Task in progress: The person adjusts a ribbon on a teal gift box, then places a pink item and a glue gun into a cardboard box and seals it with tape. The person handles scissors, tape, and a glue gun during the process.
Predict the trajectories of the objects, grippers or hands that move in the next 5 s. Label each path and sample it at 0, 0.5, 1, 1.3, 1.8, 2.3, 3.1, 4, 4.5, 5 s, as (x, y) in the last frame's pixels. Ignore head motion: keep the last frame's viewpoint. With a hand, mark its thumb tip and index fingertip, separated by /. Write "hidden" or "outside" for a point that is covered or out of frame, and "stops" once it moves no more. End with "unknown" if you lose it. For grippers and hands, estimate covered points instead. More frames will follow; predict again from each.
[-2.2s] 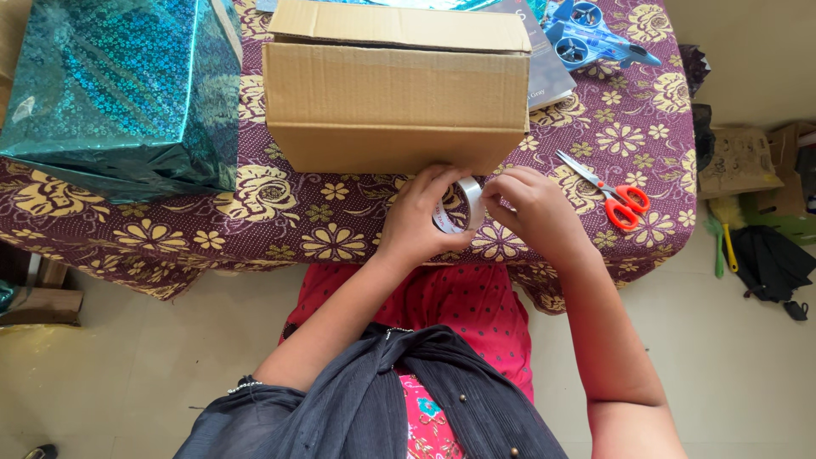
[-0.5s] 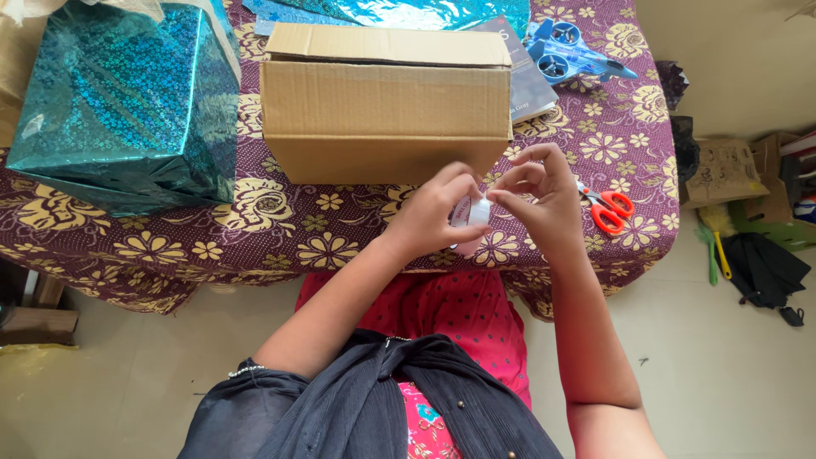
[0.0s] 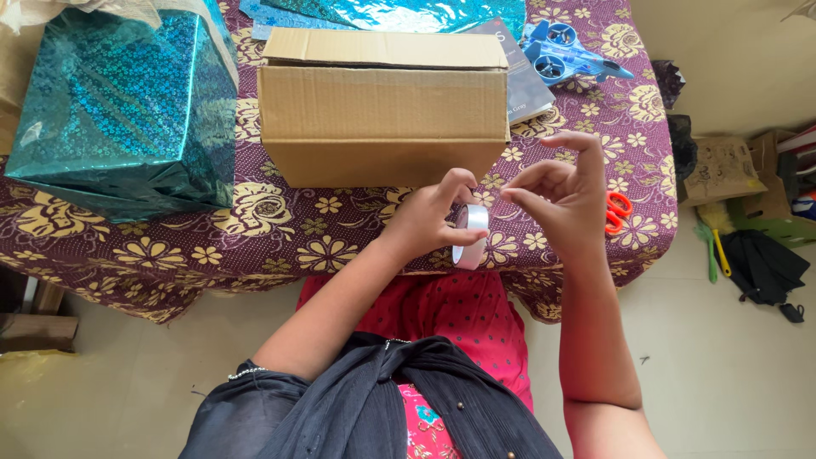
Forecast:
roll of clear tape: (471, 236) (469, 229) (470, 227) (473, 226) (475, 235) (475, 237) (393, 133) (289, 26) (301, 29) (294, 22)
left hand: (486, 237)/(470, 183) (482, 231)/(496, 178) (486, 222)/(501, 168) (490, 220)/(504, 166) (480, 263)/(498, 168) (484, 263)/(483, 163) (285, 114)/(243, 94) (221, 48)/(187, 55) (233, 56)/(206, 58) (249, 70)/(235, 67)
right hand: (508, 189)/(547, 143) (505, 165)/(531, 115) (511, 165)/(538, 112) (525, 167)/(563, 112) (612, 225)/(610, 198) (579, 215)/(588, 203) (414, 157)/(419, 109) (261, 30)/outside (286, 43)/outside (532, 74)/(501, 64)

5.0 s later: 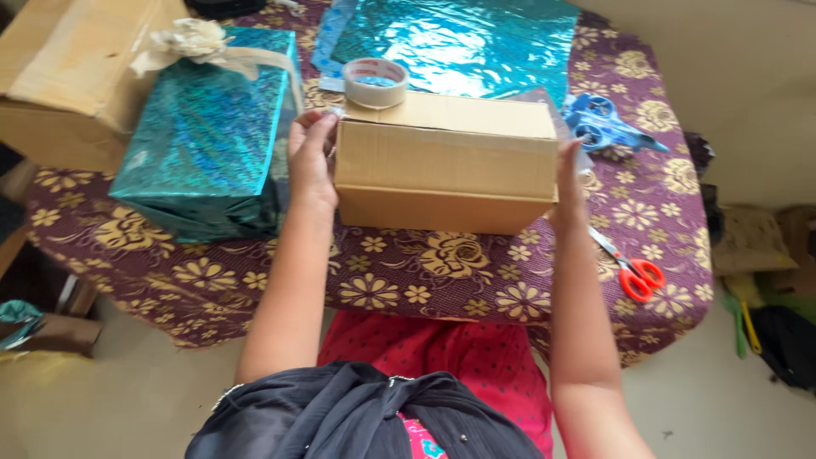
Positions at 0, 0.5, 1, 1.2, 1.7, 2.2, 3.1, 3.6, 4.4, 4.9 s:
roll of clear tape: (375, 83) (391, 69) (444, 99) (450, 102) (452, 83) (467, 81) (460, 93) (477, 102) (478, 101) (506, 100)
small brown cardboard box: (446, 162) (465, 158) (509, 179) stops
left hand: (330, 118)/(318, 115) (344, 110)/(330, 106) (404, 135)/(391, 131) (408, 136)/(395, 132) (404, 124)/(392, 119) (393, 103)/(388, 104) (382, 115)/(373, 117) (365, 108)/(355, 116) (396, 120)/(369, 103) (383, 109)/(355, 99)
right hand: (580, 145)/(546, 130) (599, 150)/(562, 136) (614, 164)/(608, 141) (576, 125)/(607, 84) (475, 112)/(476, 94) (479, 108)/(489, 107) (489, 98)/(512, 61) (503, 94)/(509, 69) (497, 105)/(503, 80) (515, 94)/(520, 70)

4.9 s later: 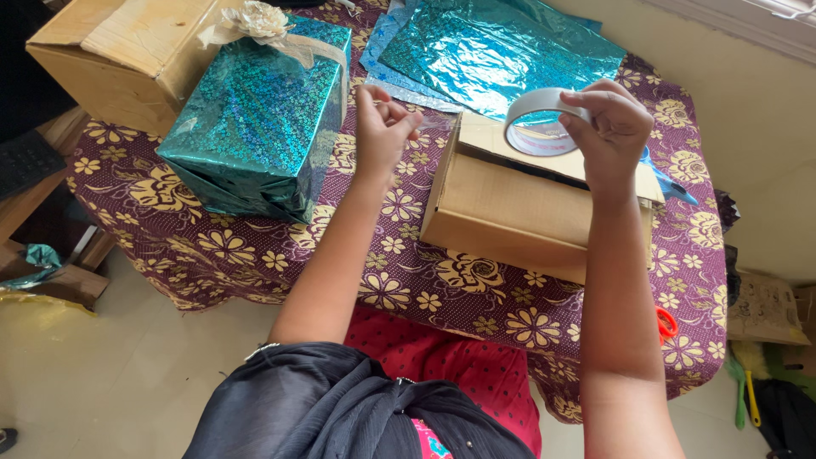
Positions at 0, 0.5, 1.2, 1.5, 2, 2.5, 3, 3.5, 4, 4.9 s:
roll of clear tape: (546, 122) (564, 146) (578, 139) (581, 141) (576, 153) (570, 179) (567, 178) (561, 156) stops
left hand: (422, 114)/(397, 100) (413, 133)/(389, 119) (421, 136)/(418, 128) (441, 144)/(434, 134) (453, 165)/(435, 132) (453, 167)/(438, 134) (453, 167)/(428, 136) (453, 165)/(420, 134) (452, 165)/(416, 131) (445, 164)/(421, 145)
right hand: (556, 117)/(566, 95) (551, 136)/(560, 113) (553, 136)/(555, 111) (555, 138)/(557, 115) (551, 152)/(551, 125) (557, 171)/(550, 146) (541, 160)/(552, 147) (531, 140)/(543, 127) (541, 136)/(549, 124) (539, 136)/(545, 123)

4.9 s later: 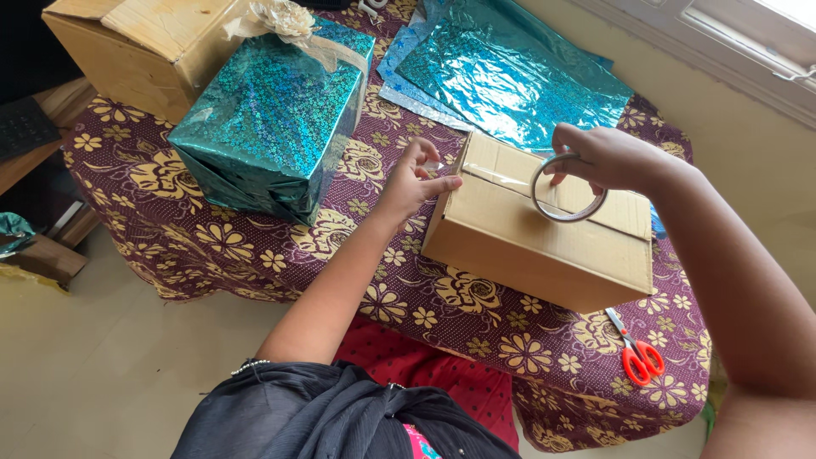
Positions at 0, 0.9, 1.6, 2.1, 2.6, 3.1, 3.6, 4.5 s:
roll of clear tape: (569, 186) (569, 189) (568, 189) (568, 192) (570, 193) (571, 192) (577, 191) (648, 226)
left hand: (460, 181)/(437, 159) (457, 181)/(445, 156) (443, 176)/(439, 168) (446, 179)/(447, 175) (496, 244)/(479, 165) (481, 259)/(479, 170) stops
right hand: (554, 167)/(561, 155) (553, 170)/(562, 158) (552, 170)/(560, 160) (550, 171)/(559, 161) (552, 171)/(561, 160) (607, 196)/(589, 142) (599, 188)/(582, 166) (626, 222)/(617, 190)

